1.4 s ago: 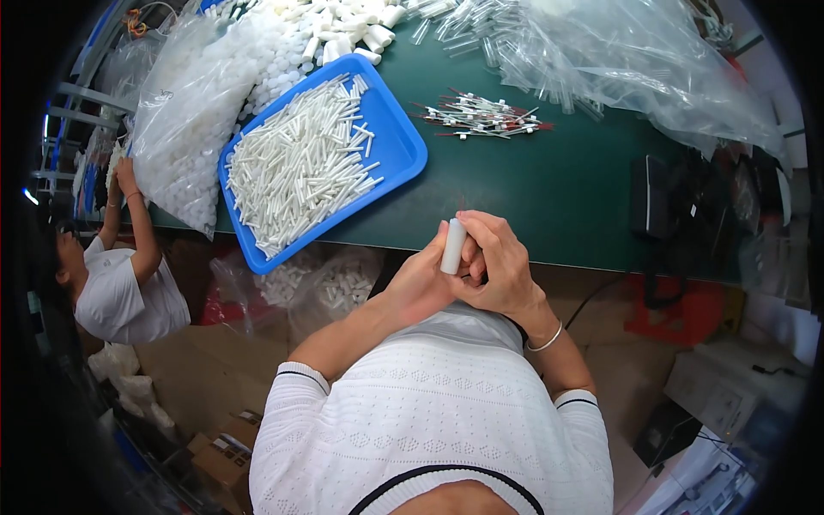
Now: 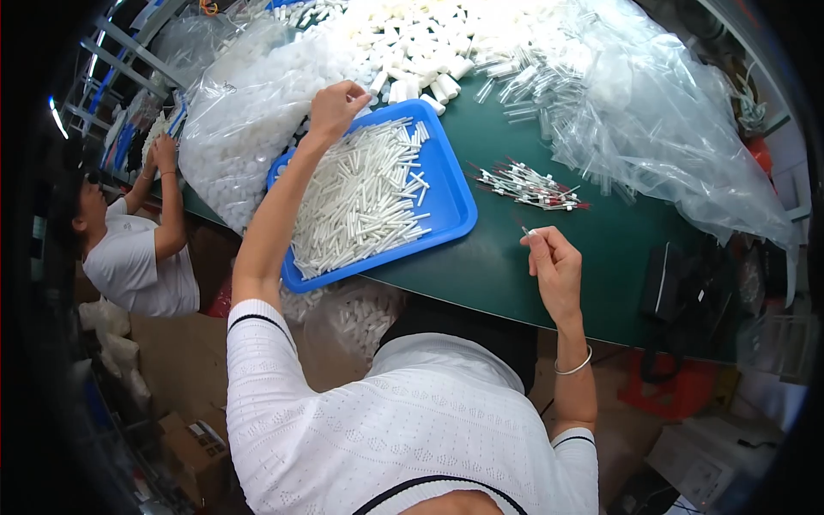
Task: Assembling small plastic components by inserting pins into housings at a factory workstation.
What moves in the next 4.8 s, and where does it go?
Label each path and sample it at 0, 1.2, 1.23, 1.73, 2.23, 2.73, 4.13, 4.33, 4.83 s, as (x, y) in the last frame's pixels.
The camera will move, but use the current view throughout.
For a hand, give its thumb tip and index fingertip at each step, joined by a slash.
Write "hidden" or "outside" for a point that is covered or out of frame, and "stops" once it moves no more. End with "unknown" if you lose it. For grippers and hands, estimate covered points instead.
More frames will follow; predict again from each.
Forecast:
metal pin with white collar and red wires: (529, 233) (486, 266) (486, 266) (474, 277) (474, 292) (505, 244) (538, 249) (533, 245) hidden
round translucent cap: hidden (473, 261) (474, 262) (469, 272) (483, 275) (527, 240) (546, 251) (540, 245) (530, 261)
thin white sleeve: hidden hidden hidden hidden hidden (472, 247) (522, 245) (518, 242) (519, 256)
thick white fiber cylinder: hidden hidden hidden hidden hidden hidden (460, 107) (507, 235) (494, 264)
left hand: (368, 103)/(363, 101) (464, 262)/(476, 243) (465, 265)/(477, 247) (462, 282)/(469, 262) (425, 195)/(417, 191) (466, 254)/(472, 244) (466, 122)/(458, 108) (507, 239)/(501, 228) (478, 272)/(479, 273)
right hand: (531, 234)/(523, 243) (491, 273)/(496, 275) (488, 272)/(492, 274) (470, 278)/(466, 277) (483, 276)/(478, 265) (532, 244)/(522, 223) (546, 249)/(540, 239) (547, 244)/(534, 234) (544, 258)/(521, 253)

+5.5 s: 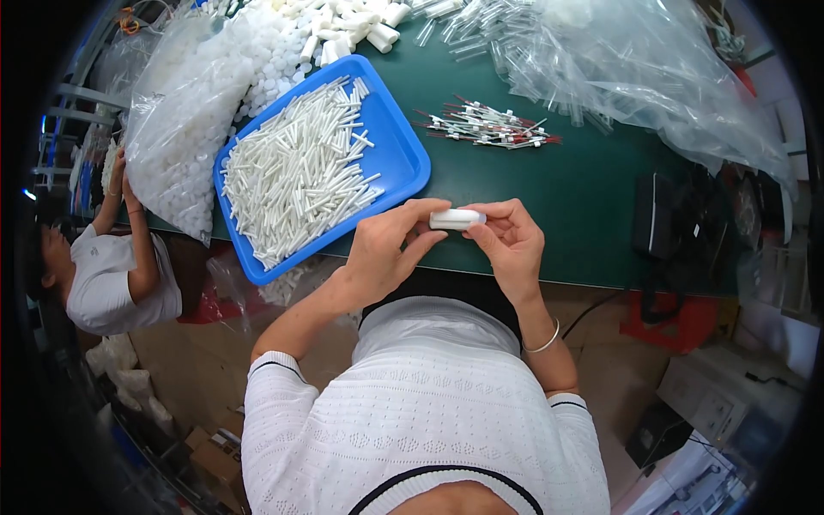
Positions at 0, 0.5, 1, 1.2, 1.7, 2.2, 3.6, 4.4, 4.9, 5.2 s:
round translucent cap: (480, 219) hidden hidden hidden (461, 247) (461, 262) (452, 249) hidden hidden hidden
thick white fiber cylinder: (453, 220) (476, 219) (507, 197) (471, 222) (446, 249) (440, 262) (446, 275) hidden hidden hidden
clear tube housing: hidden hidden (465, 194) (442, 219) (442, 251) (438, 262) (446, 275) hidden hidden hidden
metal pin with white collar and red wires: hidden hidden hidden hidden hidden hidden hidden hidden (509, 127) (490, 164)
left hand: (438, 229)/(441, 208) (484, 62)/(495, 59) (461, 193)/(473, 172) (448, 231)/(461, 209) (445, 246)/(453, 254) (450, 274)/(443, 260) (430, 244)/(454, 290) (346, 311)/(350, 307) (310, 71)/(297, 72) (341, 112)/(344, 104)
right hand: (469, 226)/(473, 210) (482, 231)/(488, 211) (507, 212)/(511, 185) (483, 234)/(482, 212) (468, 259)/(471, 250) (464, 269)/(457, 256) (441, 295)/(458, 249) (459, 141)/(462, 136) (507, 128)/(507, 111) (488, 167)/(478, 160)

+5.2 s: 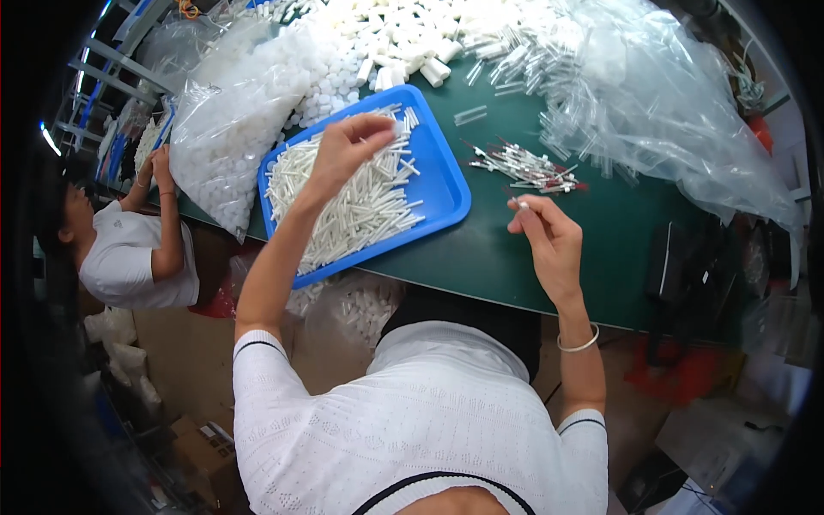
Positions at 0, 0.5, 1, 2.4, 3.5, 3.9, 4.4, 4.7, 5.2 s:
metal pin with white collar and red wires: (523, 205) (513, 254) (511, 265) (491, 259) (484, 242) (488, 221) (465, 241) (469, 246) (467, 224)
round translucent cap: (398, 127) (471, 231) (469, 233) (482, 257) (502, 230) (511, 223) (473, 240) (476, 242) (474, 225)
thin white sleeve: hidden hidden hidden hidden hidden (457, 219) (458, 238) (457, 232) (456, 223)
left hand: (390, 139)/(392, 132) (465, 242)/(477, 219) (459, 230)/(474, 222) (476, 266)/(480, 246) (405, 174)/(410, 167) (450, 228)/(451, 218) (443, 236)/(444, 231) (447, 248)/(455, 237) (445, 231)/(444, 219)
right hand: (521, 207)/(512, 199) (509, 250)/(514, 253) (508, 259)/(514, 264) (484, 263)/(486, 258) (498, 242)/(500, 218) (502, 236)/(511, 208) (466, 253)/(473, 237) (469, 246)/(467, 237) (470, 224)/(465, 222)

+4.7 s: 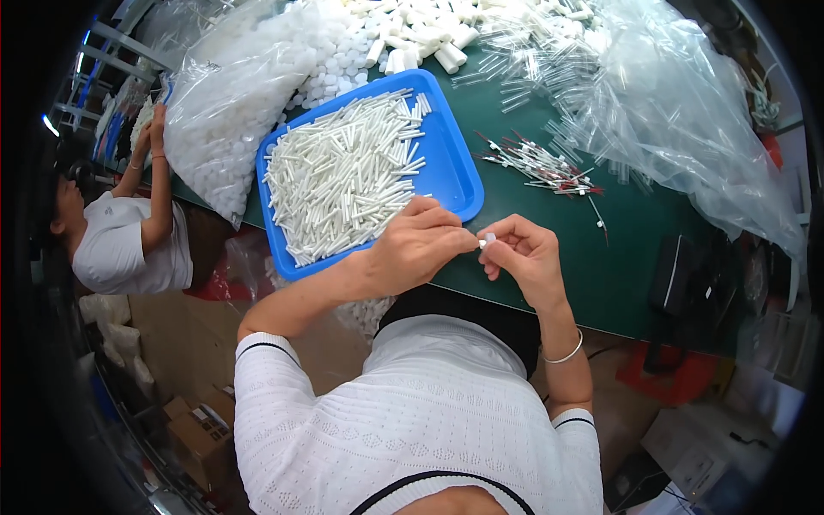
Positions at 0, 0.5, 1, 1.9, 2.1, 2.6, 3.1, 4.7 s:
metal pin with white collar and red wires: (483, 243) (483, 220) (514, 219) hidden hidden hidden hidden hidden
round translucent cap: (491, 239) (489, 221) (524, 219) (524, 229) (522, 230) (502, 237) hidden (507, 280)
thin white sleeve: (472, 229) (471, 219) (495, 215) (507, 228) (504, 225) hidden hidden hidden
thick white fiber cylinder: hidden hidden hidden (489, 222) (485, 225) (480, 229) (525, 227) (485, 278)
left hand: (460, 244)/(470, 234) (459, 226)/(459, 213) (377, 53)/(362, 50) (472, 241)/(484, 215) (465, 230)/(478, 211) (464, 235)/(474, 214) (516, 103)/(503, 92) (492, 285)/(487, 276)
right hand: (483, 244)/(480, 234) (485, 220)/(479, 218) (521, 229)/(522, 205) (536, 230)/(520, 216) (532, 230)/(516, 217) (495, 245)/(500, 224) (533, 232)/(535, 218) (505, 287)/(501, 267)

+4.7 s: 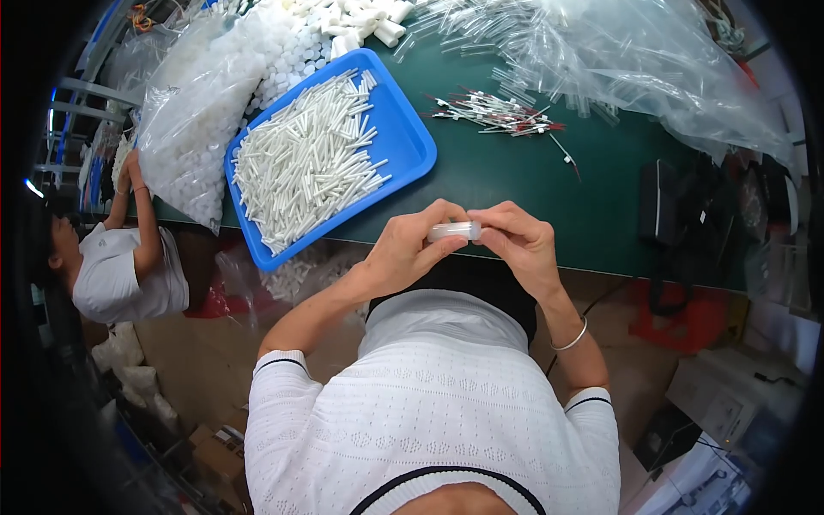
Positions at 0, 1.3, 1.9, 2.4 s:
thick white fiber cylinder: (452, 232) (449, 257) hidden hidden
clear tube housing: (449, 232) (448, 259) hidden hidden
metal pin with white collar and red wires: (566, 157) (566, 157) (563, 151) (485, 199)
left hand: (460, 237)/(455, 230) (438, 228)/(453, 279) (340, 299)/(336, 286) (467, 218)/(467, 205)
right hand: (475, 238)/(466, 218) (466, 260)/(464, 224) (574, 156)/(578, 153) (489, 198)/(488, 183)

